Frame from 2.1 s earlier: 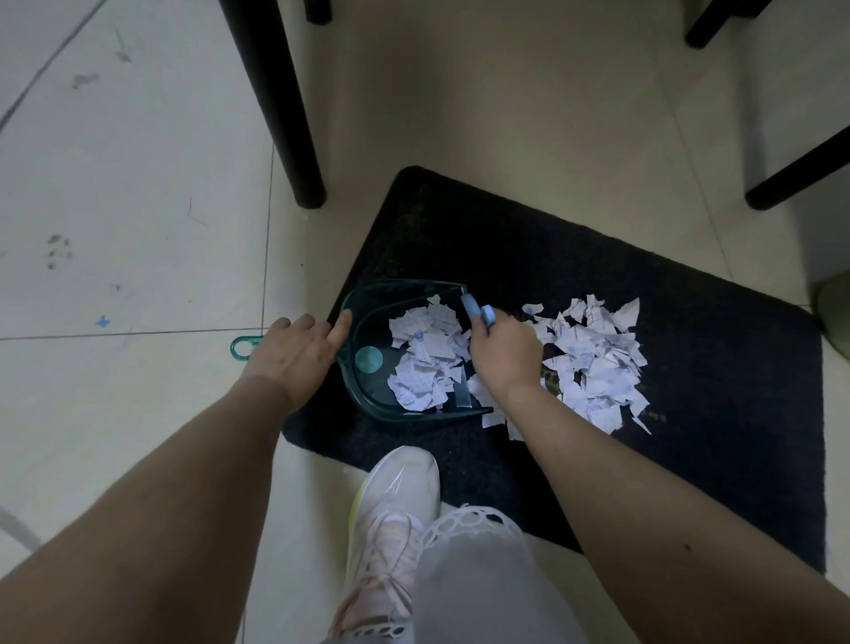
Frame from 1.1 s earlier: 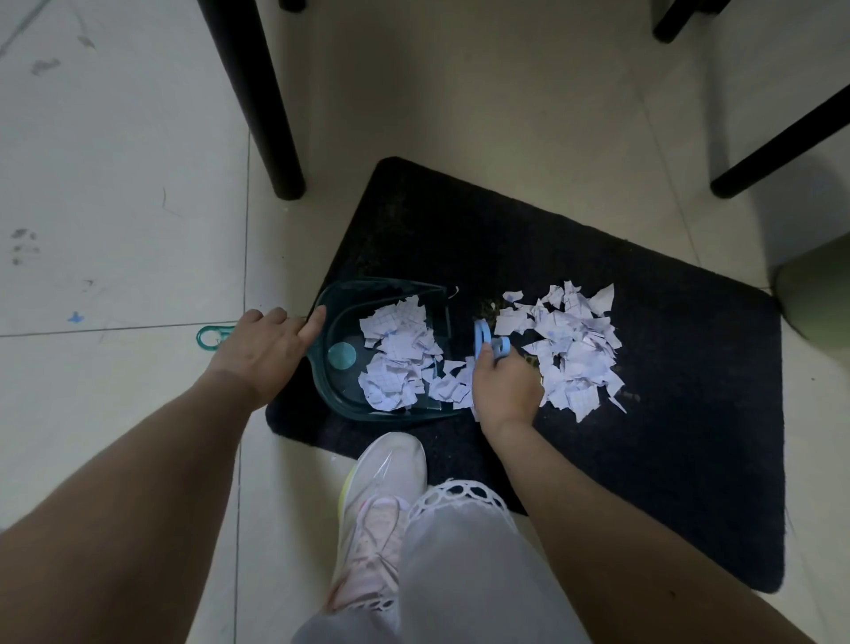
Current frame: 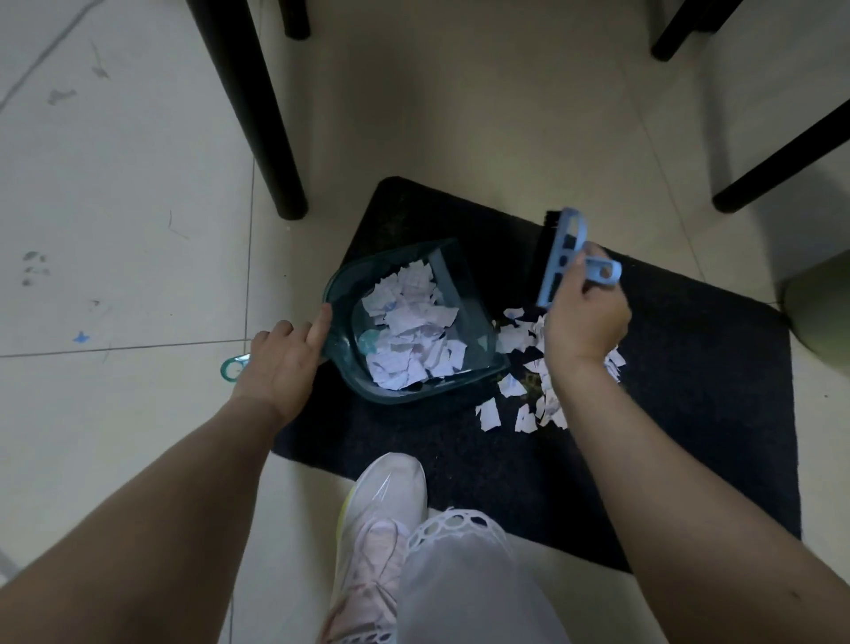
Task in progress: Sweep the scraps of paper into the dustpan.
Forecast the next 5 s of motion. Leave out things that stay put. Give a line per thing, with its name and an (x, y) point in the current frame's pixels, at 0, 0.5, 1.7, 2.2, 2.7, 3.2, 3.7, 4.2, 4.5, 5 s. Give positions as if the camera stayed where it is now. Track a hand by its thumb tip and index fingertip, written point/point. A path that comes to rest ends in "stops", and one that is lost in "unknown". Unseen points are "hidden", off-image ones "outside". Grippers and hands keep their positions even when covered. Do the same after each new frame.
green translucent dustpan: (396, 325) (433, 267) (378, 341) (353, 346) (369, 363) (362, 360) (378, 362) (396, 368) (398, 369) (441, 358)
small blue hand brush: (563, 260) (560, 211) (562, 345) (497, 315) (543, 334) (511, 389) (525, 333) (547, 330) (542, 374) (633, 317)
pile of white paper scraps: (410, 327) (443, 276) (384, 344) (358, 349) (373, 367) (370, 361) (384, 365) (401, 371) (406, 371) (451, 363)
left hand: (303, 360)/(315, 303) (354, 348)/(341, 290) (268, 372)/(284, 350) (240, 366)/(259, 345) (274, 363)/(295, 343) (260, 369)/(277, 348) (283, 366)/(300, 343) (307, 366)/(323, 346) (311, 367)/(328, 346) (359, 353)/(374, 333)
right hand: (582, 253)/(575, 246) (579, 205)/(574, 198) (592, 336)/(576, 365) (520, 303)/(504, 318) (574, 317)/(556, 339) (533, 370)/(528, 389) (548, 319)/(541, 339) (573, 305)/(572, 333) (564, 355)/(566, 387) (655, 306)/(646, 324)

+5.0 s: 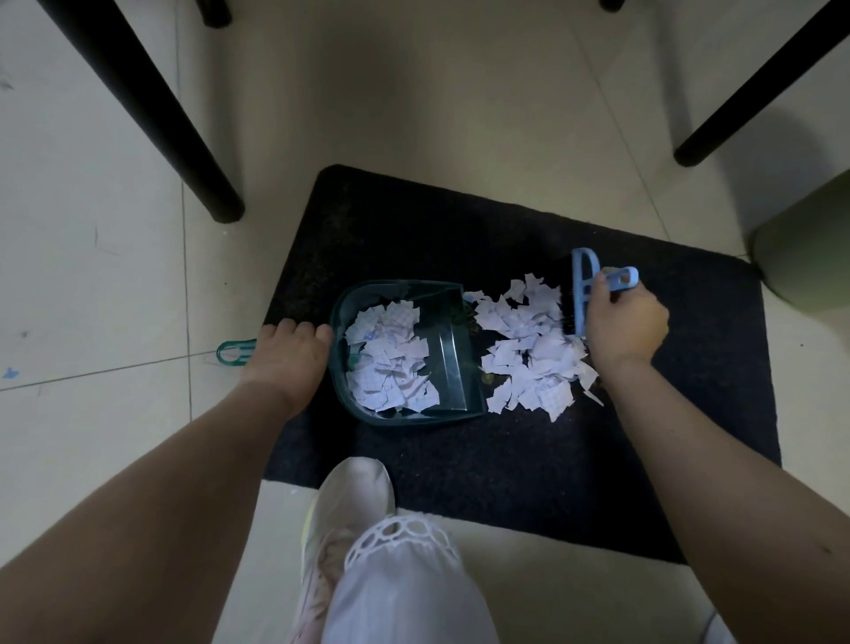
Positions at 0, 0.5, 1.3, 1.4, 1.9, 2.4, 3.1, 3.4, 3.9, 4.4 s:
green translucent dustpan: (393, 352) (412, 348) (417, 348) (417, 348) (412, 350) (415, 318) (421, 302) (411, 298) (416, 287) (413, 298)
small blue hand brush: (586, 287) (552, 295) (471, 307) (475, 308) (460, 303) (547, 223) (510, 235) (547, 226) (507, 235) (516, 248)
pile of white paper scraps: (390, 359) (409, 353) (422, 349) (424, 351) (419, 348) (428, 312) (430, 299) (420, 296) (425, 286) (414, 305)
left hand: (303, 357)/(318, 333) (325, 350)/(338, 328) (329, 353)/(340, 329) (329, 355)/(340, 331) (320, 372)/(331, 348) (311, 375)/(322, 354) (338, 360)/(334, 350) (329, 362)/(325, 347) (329, 373)/(325, 363) (323, 371)/(323, 359)
right hand: (605, 273)/(601, 293) (558, 290)/(558, 308) (484, 299)/(485, 320) (495, 286)/(492, 310) (478, 284)/(469, 295) (580, 202)/(560, 234) (535, 209)/(536, 242) (582, 199)/(569, 205) (530, 218)/(527, 247) (538, 225)/(534, 238)

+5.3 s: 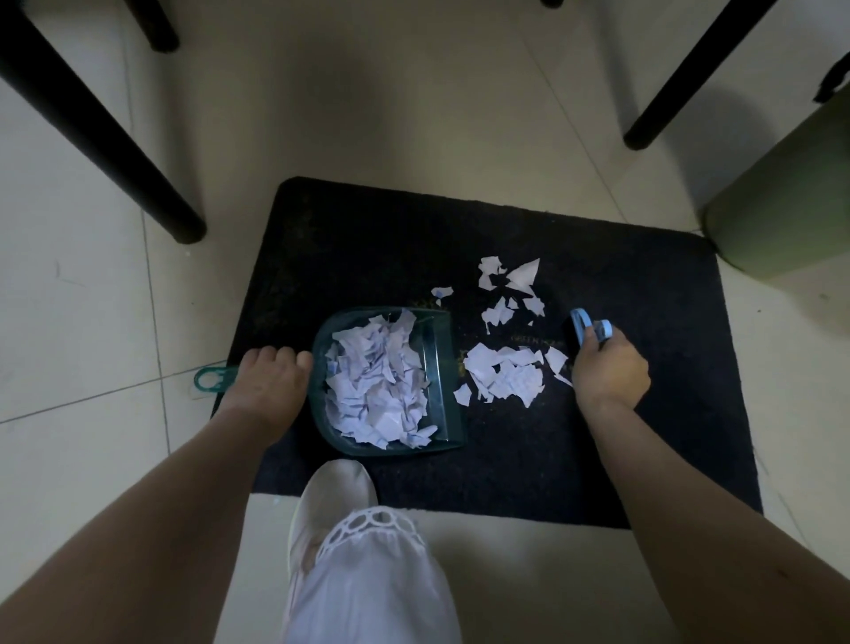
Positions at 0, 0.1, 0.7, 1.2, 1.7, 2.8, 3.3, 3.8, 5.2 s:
green translucent dustpan: (375, 381) (375, 381) (390, 377) (392, 376) (413, 372) (415, 371) (415, 371) (403, 356) (416, 319)
small blue hand brush: (586, 331) (577, 329) (557, 344) (553, 338) (541, 356) (539, 357) (501, 349) (571, 284) (527, 233)
pile of white paper scraps: (379, 380) (379, 380) (394, 377) (403, 376) (425, 373) (428, 372) (421, 372) (413, 354) (425, 316)
left hand: (284, 381)/(300, 359) (288, 380)/(302, 357) (304, 376)/(316, 355) (308, 375)/(316, 356) (331, 372)/(340, 352) (332, 373)/(341, 352) (332, 372)/(339, 353) (317, 372)/(324, 352) (339, 342)/(340, 320)
right hand: (593, 327)/(593, 335) (584, 326)/(584, 339) (571, 341)/(568, 349) (569, 330)/(562, 334) (564, 343)/(556, 361) (565, 345)/(555, 361) (524, 333)/(511, 353) (587, 275)/(582, 276) (541, 222)/(542, 230)

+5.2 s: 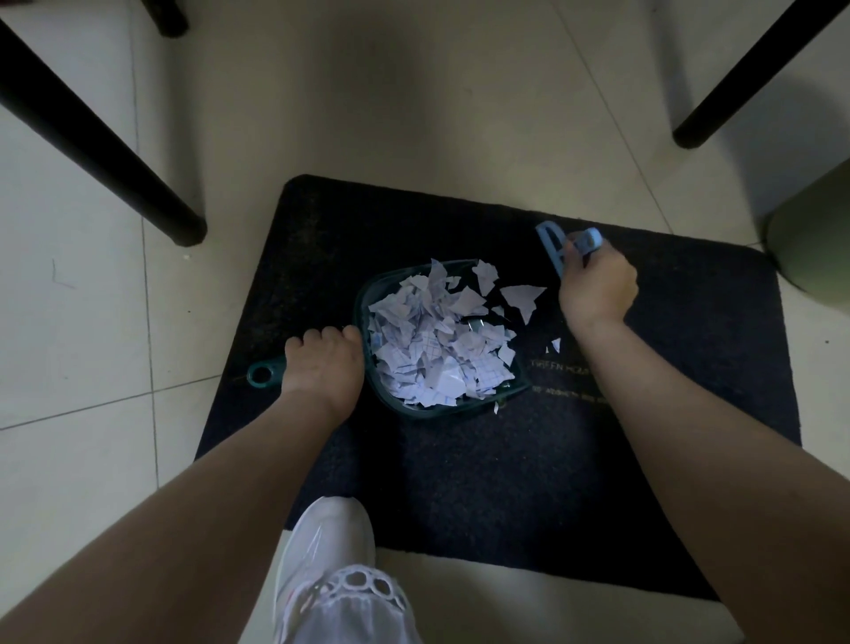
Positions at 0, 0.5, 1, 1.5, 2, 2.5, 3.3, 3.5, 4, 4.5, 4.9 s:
green translucent dustpan: (425, 341) (424, 340) (425, 340) (426, 341) (394, 372) (387, 387) stops
small blue hand brush: (556, 250) (543, 255) (530, 282) (501, 302) (604, 313) (520, 339) (545, 316) (505, 337) (543, 336) (555, 334) (518, 339)
pile of white paper scraps: (436, 339) (436, 339) (434, 340) (432, 340) (404, 370) (397, 387) stops
left hand: (338, 365)/(341, 340) (341, 363)/(342, 338) (341, 365)/(343, 339) (339, 370)/(342, 341) (292, 395)/(302, 366) stops
right hand: (574, 238)/(575, 246) (563, 236)/(561, 249) (555, 259)/(551, 277) (528, 281)/(522, 295) (625, 308)/(621, 310) (541, 328)/(533, 344) (562, 309)/(554, 317) (521, 331)/(512, 340) (561, 331)/(556, 343) (575, 324)/(569, 331) (544, 322)/(532, 321)

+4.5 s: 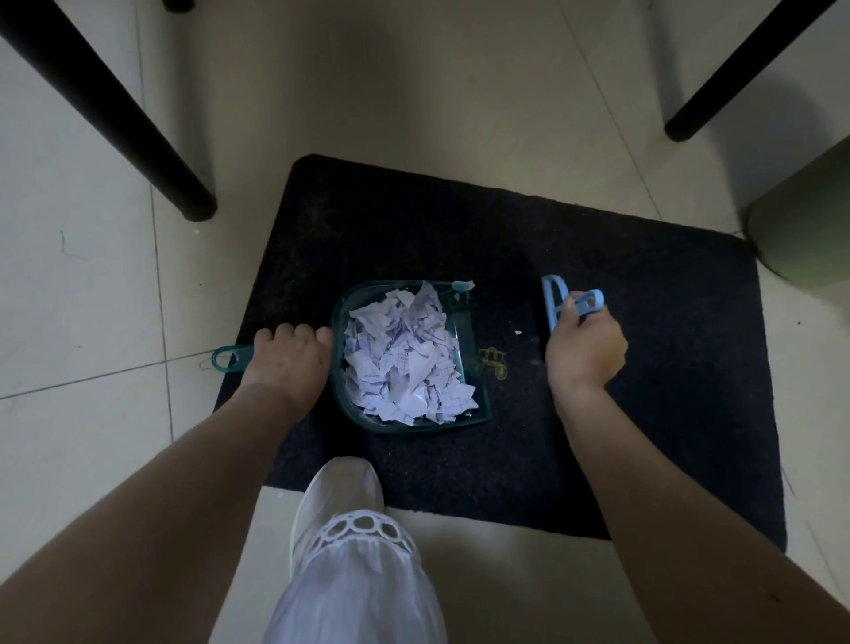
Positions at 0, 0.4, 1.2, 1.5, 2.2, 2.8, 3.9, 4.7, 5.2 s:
green translucent dustpan: (396, 357) (395, 356) (366, 338) (366, 337) (395, 344) (397, 345) (384, 325) stops
small blue hand brush: (556, 305) (523, 309) (464, 265) (496, 248) (559, 276) (544, 294) (489, 251) (509, 233) (506, 227)
pile of white paper scraps: (405, 357) (405, 356) (376, 336) (376, 336) (405, 343) (406, 344) (394, 324) stops
left hand: (307, 358)/(315, 338) (307, 359)/(316, 338) (273, 348)/(281, 326) (273, 349)/(280, 324) (305, 350)/(314, 328) (308, 348)/(314, 328) (295, 343)/(299, 319) stops
right hand: (576, 296)/(569, 303) (548, 293)/(536, 293) (480, 250)/(479, 268) (514, 232)/(510, 244) (580, 267)/(573, 267) (570, 281)/(558, 279) (512, 225)/(507, 245) (528, 215)/(522, 219) (533, 200)/(520, 220)

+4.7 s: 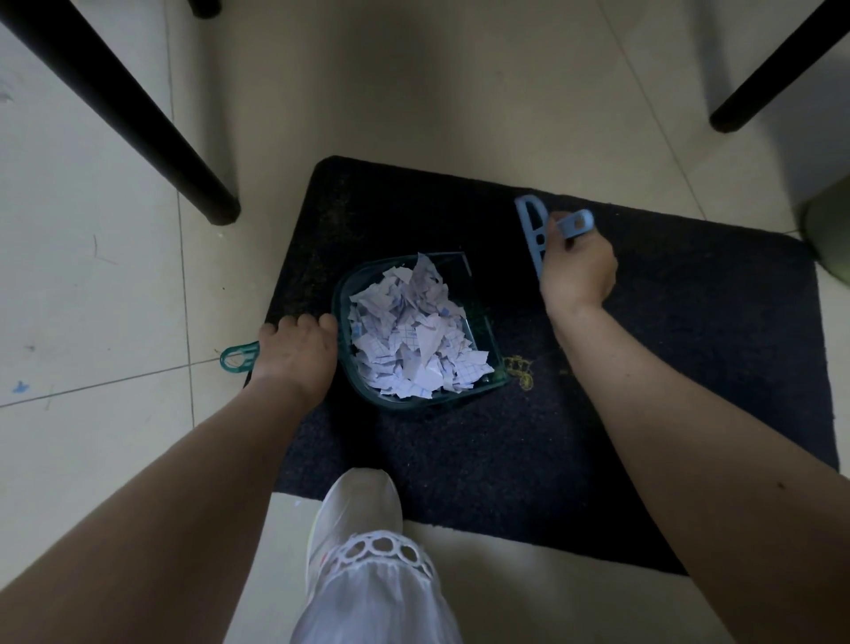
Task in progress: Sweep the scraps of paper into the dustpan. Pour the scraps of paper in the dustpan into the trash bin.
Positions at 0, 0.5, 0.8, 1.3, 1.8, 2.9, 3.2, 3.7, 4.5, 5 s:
green translucent dustpan: (405, 332) (405, 332) (405, 331) (411, 331) (430, 248) outside outside outside outside outside
small blue hand brush: (537, 236) (534, 230) (532, 235) (519, 242) (620, 171) outside outside outside outside outside
pile of white paper scraps: (416, 331) (416, 330) (416, 331) (421, 329) (442, 249) outside outside outside outside outside
left hand: (314, 353)/(319, 328) (312, 352)/(317, 328) (313, 352)/(319, 326) (322, 356)/(325, 330) (316, 274)/(309, 249) outside outside outside outside outside
right hand: (558, 218)/(551, 221) (564, 202)/(549, 223) (560, 207)/(547, 234) (544, 214)/(535, 244) (667, 120)/(644, 165) outside outside outside outside outside

